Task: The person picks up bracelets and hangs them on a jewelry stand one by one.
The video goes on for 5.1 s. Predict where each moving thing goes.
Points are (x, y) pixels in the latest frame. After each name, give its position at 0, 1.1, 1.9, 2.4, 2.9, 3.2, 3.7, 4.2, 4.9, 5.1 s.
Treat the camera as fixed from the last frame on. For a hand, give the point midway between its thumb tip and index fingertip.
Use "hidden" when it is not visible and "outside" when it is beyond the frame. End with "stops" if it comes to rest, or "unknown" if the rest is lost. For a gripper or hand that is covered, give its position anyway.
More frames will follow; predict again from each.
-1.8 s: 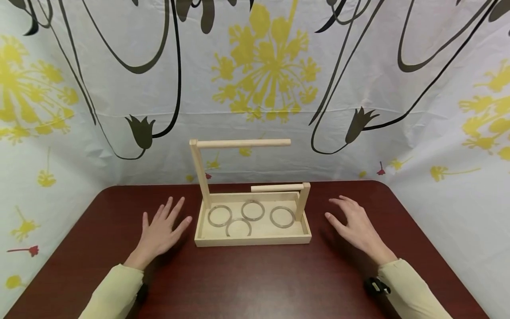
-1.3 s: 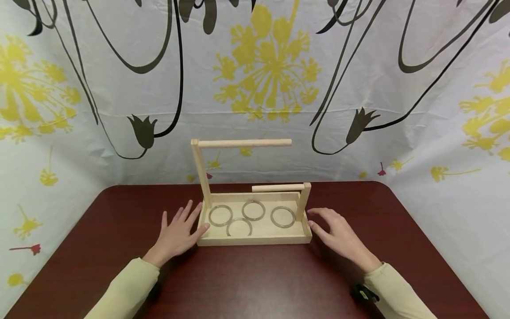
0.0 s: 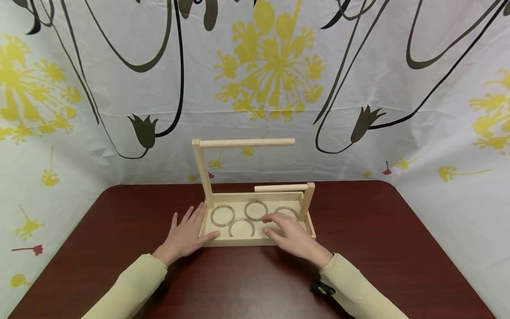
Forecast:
right hand: (266, 224) (246, 227) (241, 224) (241, 224) (241, 223) (240, 224) (242, 226) (244, 226) stops

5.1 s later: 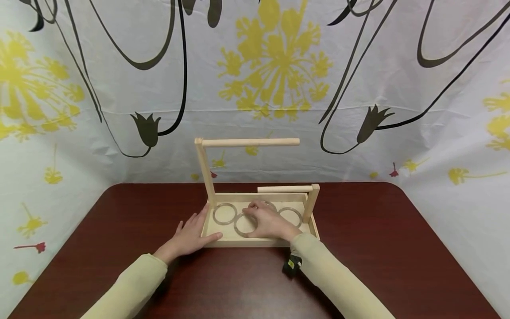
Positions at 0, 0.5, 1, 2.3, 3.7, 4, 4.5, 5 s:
translucent pale pink bracelet: (246, 225) (246, 223) (242, 225) (241, 207) (285, 164) (296, 155) (297, 147) (289, 150)
right hand: (248, 224) (247, 224) (242, 222) (242, 205) (286, 163) (299, 155) (301, 146) (292, 147)

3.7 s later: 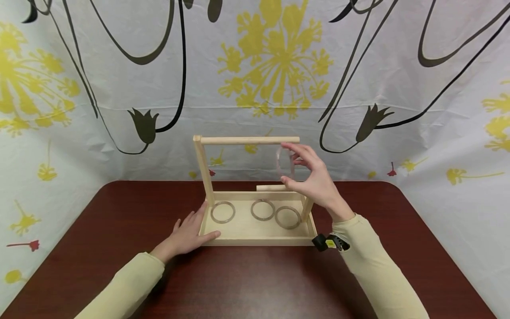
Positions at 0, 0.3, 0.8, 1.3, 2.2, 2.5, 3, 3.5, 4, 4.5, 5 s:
translucent pale pink bracelet: (285, 162) (297, 153) (298, 145) (289, 148) (275, 147) (266, 148) (249, 147) (230, 148) (219, 147) stops
right hand: (286, 161) (299, 153) (301, 144) (292, 146) (280, 145) (270, 146) (253, 146) (234, 147) (223, 147) (223, 148) (228, 148)

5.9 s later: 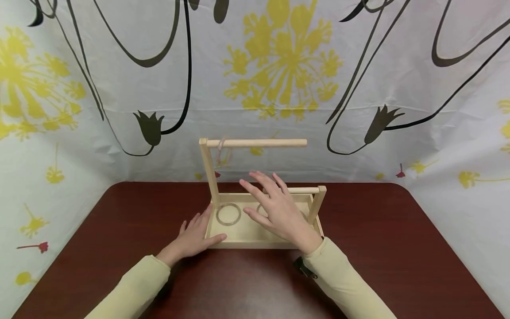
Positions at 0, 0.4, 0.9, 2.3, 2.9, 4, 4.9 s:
right hand: (246, 195) (237, 204) (228, 215) stops

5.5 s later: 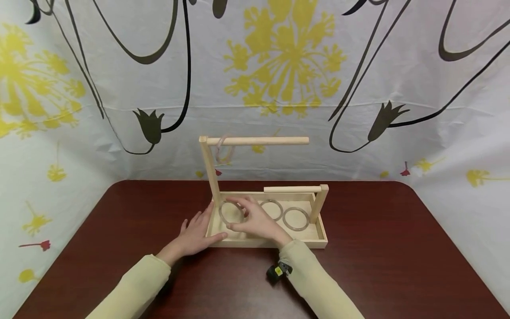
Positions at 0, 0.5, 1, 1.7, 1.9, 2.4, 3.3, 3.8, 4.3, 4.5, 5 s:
translucent pale pink bracelet: (233, 214) (228, 211) (230, 208) (254, 197) (266, 198) (286, 205) (308, 201) (310, 194) (313, 172) (312, 161) (306, 150)
right hand: (231, 212) (227, 210) (230, 208) (255, 197) (267, 197) (288, 204) (311, 201) (312, 193) (317, 170) (317, 159) (311, 148)

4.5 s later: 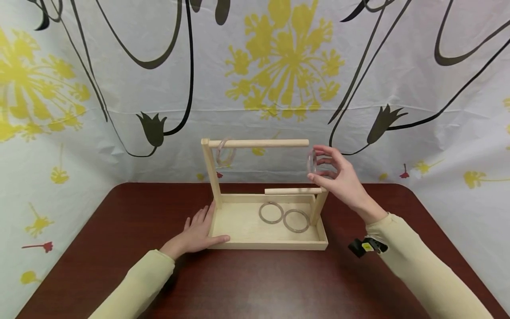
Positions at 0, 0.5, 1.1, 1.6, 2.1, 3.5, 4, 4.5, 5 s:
translucent pale pink bracelet: (312, 163) (306, 152) (298, 151) (290, 151) (284, 150) (269, 150) (259, 151) (249, 151) (249, 151)
right hand: (316, 161) (311, 150) (303, 150) (295, 151) (289, 150) (273, 150) (263, 151) (254, 151) (254, 151)

